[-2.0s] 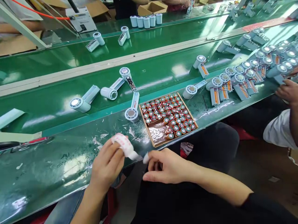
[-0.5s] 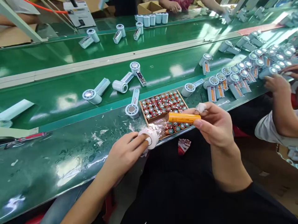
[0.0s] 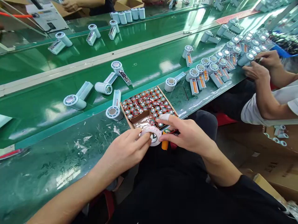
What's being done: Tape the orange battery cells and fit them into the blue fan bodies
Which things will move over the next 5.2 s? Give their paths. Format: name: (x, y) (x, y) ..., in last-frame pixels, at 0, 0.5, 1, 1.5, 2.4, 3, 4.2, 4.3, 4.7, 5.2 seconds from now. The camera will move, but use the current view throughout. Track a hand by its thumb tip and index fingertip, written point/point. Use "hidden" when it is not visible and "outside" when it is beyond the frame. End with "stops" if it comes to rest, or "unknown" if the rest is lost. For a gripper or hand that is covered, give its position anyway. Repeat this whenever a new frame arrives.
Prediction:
white tape roll: (151, 136) (166, 125) (174, 122) (138, 112) stops
orange battery cell: (165, 141) (188, 117) (224, 104) (264, 86) (170, 57) (165, 64) hidden hidden hidden hidden
light blue fan body: (174, 82) (174, 82) (174, 82) (174, 82) (160, 72) (160, 71) (167, 71) (168, 71) (167, 69) hidden
left hand: (145, 141)/(147, 141) (160, 134)/(160, 136) (175, 131)/(174, 131) (175, 85)/(166, 83) (157, 73)/(156, 72) (161, 62)/(160, 62) (166, 61)/(167, 59) (167, 61)/(167, 59) (167, 61)/(169, 57) (169, 58)/(171, 55)
right hand: (158, 140)/(156, 122) (175, 126)/(175, 116) (198, 111)/(201, 104) (219, 105)/(220, 100) (167, 64)/(169, 58) (165, 72)/(166, 70) (168, 69)/(167, 70) (169, 67)/(168, 67) (167, 70)/(170, 70) (170, 72)/(174, 69)

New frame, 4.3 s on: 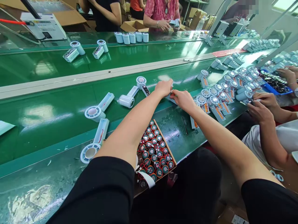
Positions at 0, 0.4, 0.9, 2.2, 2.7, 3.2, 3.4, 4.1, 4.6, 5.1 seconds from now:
white tape roll: (136, 162) (136, 162) (136, 162) (136, 162) (129, 184) (82, 197) (95, 198) (118, 199) stops
light blue fan body: (170, 98) (170, 95) hidden (184, 100) stops
light blue fan body: (98, 109) (98, 109) (98, 109) (53, 173) (59, 170) stops
light blue fan body: (128, 98) (128, 98) (128, 98) (172, 122) (180, 137) stops
left hand: (170, 87)/(171, 85) (171, 88)/(172, 84) (173, 86)/(175, 82) (70, 181)/(67, 169) (123, 196)/(126, 199) (84, 206)/(84, 210) (90, 210)/(94, 210) (108, 215)/(118, 210) (106, 213)/(116, 209) (99, 218)/(117, 210)
right hand: (172, 95)/(171, 94) (170, 97)/(173, 96) (173, 99)/(176, 96) (186, 128)/(174, 131) outside (148, 194)/(144, 192) (145, 189)/(146, 186) (149, 199)/(147, 184) (140, 191)/(139, 186) (139, 182)/(137, 160)

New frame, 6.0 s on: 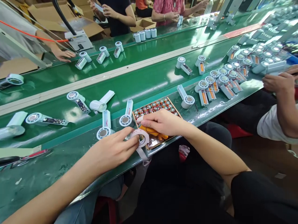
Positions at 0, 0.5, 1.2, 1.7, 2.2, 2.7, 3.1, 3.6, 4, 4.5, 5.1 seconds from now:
white tape roll: (140, 138) (135, 138) (141, 129) (144, 117) stops
orange battery cell: (149, 129) (149, 131) (159, 115) (183, 97) (193, 100) (209, 98) (203, 95) (226, 94) (206, 83) (154, 78) (162, 80)
orange battery cell: hidden hidden hidden (171, 123) (176, 123) (180, 123) (181, 122) (166, 118) stops
light blue fan body: (101, 103) (101, 103) (101, 103) (101, 103) (101, 103) (101, 103) (101, 103) (129, 87) (141, 89) (149, 86) (152, 86)
left hand: (129, 143)/(136, 145) (124, 142)/(132, 142) (145, 138)/(145, 139) (147, 126)/(145, 122) (181, 118)/(177, 117) (194, 116)/(187, 115) (193, 115)/(184, 115) (134, 86)/(128, 90) (137, 94)/(138, 92) (145, 90)/(146, 92) (148, 91)/(150, 90)
right hand: (143, 123)/(147, 130) (147, 128)/(142, 121) (156, 118)/(163, 108) (184, 97)/(184, 97) (196, 99)/(191, 97) (212, 98)/(200, 97) (199, 98)/(196, 101) (225, 94)/(232, 87) (206, 83)/(210, 75) (156, 79)/(156, 75) (163, 81)/(164, 78)

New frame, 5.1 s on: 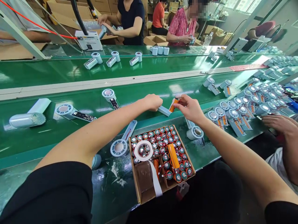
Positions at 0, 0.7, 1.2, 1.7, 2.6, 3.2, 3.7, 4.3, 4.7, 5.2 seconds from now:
white tape roll: (143, 151) (143, 151) (143, 151) (143, 151) (129, 160) (160, 173) (168, 175) (147, 159) stops
orange battery cell: (174, 105) (169, 109) (173, 109) (180, 111) (211, 120) stops
orange battery cell: (173, 156) (173, 156) (173, 156) (173, 156) (173, 156) (183, 175) (200, 173) (262, 185) (266, 182) (208, 134)
light blue fan body: (122, 142) (122, 142) (122, 142) (122, 142) (122, 142) (122, 142) (122, 142) (128, 141) (149, 116) (155, 117)
light blue fan body: (161, 109) (162, 108) (164, 106) (164, 108) (196, 107) stops
left hand: (154, 109)/(156, 109) (163, 108)/(163, 105) (167, 103)/(166, 103) (170, 99)/(170, 99) (123, 175)/(133, 175) (151, 189)/(158, 182) (179, 196)/(174, 191) (128, 149)/(126, 140) (135, 121)/(143, 118) (150, 119)/(151, 116)
right hand: (174, 105)/(175, 101) (168, 109)/(169, 108) (171, 108)/(172, 107) (165, 111)/(168, 109) outside (182, 183)/(176, 167) (204, 173)/(204, 152) (259, 184)/(269, 175) (266, 184)/(276, 176) (208, 135)/(212, 120)

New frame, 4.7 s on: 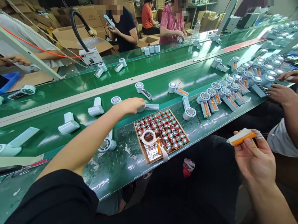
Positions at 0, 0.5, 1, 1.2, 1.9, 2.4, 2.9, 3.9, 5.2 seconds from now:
white tape roll: (149, 137) (149, 137) (149, 137) (149, 137) (149, 137) (145, 136) (128, 145) (144, 160) (164, 153)
orange battery cell: (243, 138) (185, 105) (161, 99) (160, 104) (177, 96) (191, 89) stops
orange battery cell: (159, 146) (159, 146) (159, 146) (159, 146) (159, 146) (159, 146) (159, 146) hidden (240, 130)
light blue fan body: (146, 107) (151, 107) (155, 109) (155, 108) (158, 105) (183, 90) stops
left hand: (135, 113)/(142, 110) (148, 110)/(149, 108) (153, 108)/(152, 107) (154, 105)/(153, 105) (157, 98)/(156, 99) (146, 147)/(147, 142) (136, 155)/(131, 153) (136, 168)/(143, 166) (168, 160)/(167, 163)
right hand: (243, 140)/(252, 132) (185, 107)/(189, 96) (159, 101)/(158, 95) (159, 105)/(156, 101) (161, 108)/(161, 107) (163, 111)/(165, 111) (160, 203)/(172, 199) (155, 147)/(155, 147) (227, 135)/(239, 128)

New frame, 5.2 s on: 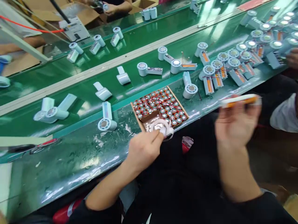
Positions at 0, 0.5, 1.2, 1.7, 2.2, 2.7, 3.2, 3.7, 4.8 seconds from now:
white tape roll: (160, 129) (149, 114) (149, 114) (149, 114) (149, 114) (149, 114) (138, 118) (133, 128) (160, 127)
orange battery cell: (239, 101) (236, 126) (223, 109) (147, 70) (147, 68) stops
light blue fan body: (123, 77) (123, 77) (138, 85) (140, 84) (140, 81) (143, 71) (146, 74) stops
left hand: (164, 135)/(162, 137) (113, 106)/(109, 108) (135, 89)/(139, 88) (139, 85)/(141, 84) (142, 78)/(142, 78) (145, 84)/(145, 79) (133, 127)/(138, 126) (127, 137)/(132, 136) (157, 135)/(159, 136)
right hand: (225, 107)/(239, 99) (227, 126)/(242, 115) (217, 110)/(230, 98) (148, 78)/(146, 66) (145, 88)/(147, 85) (158, 91)/(159, 91) (151, 154)/(164, 159) (167, 125)/(168, 121) (173, 121)/(175, 107)

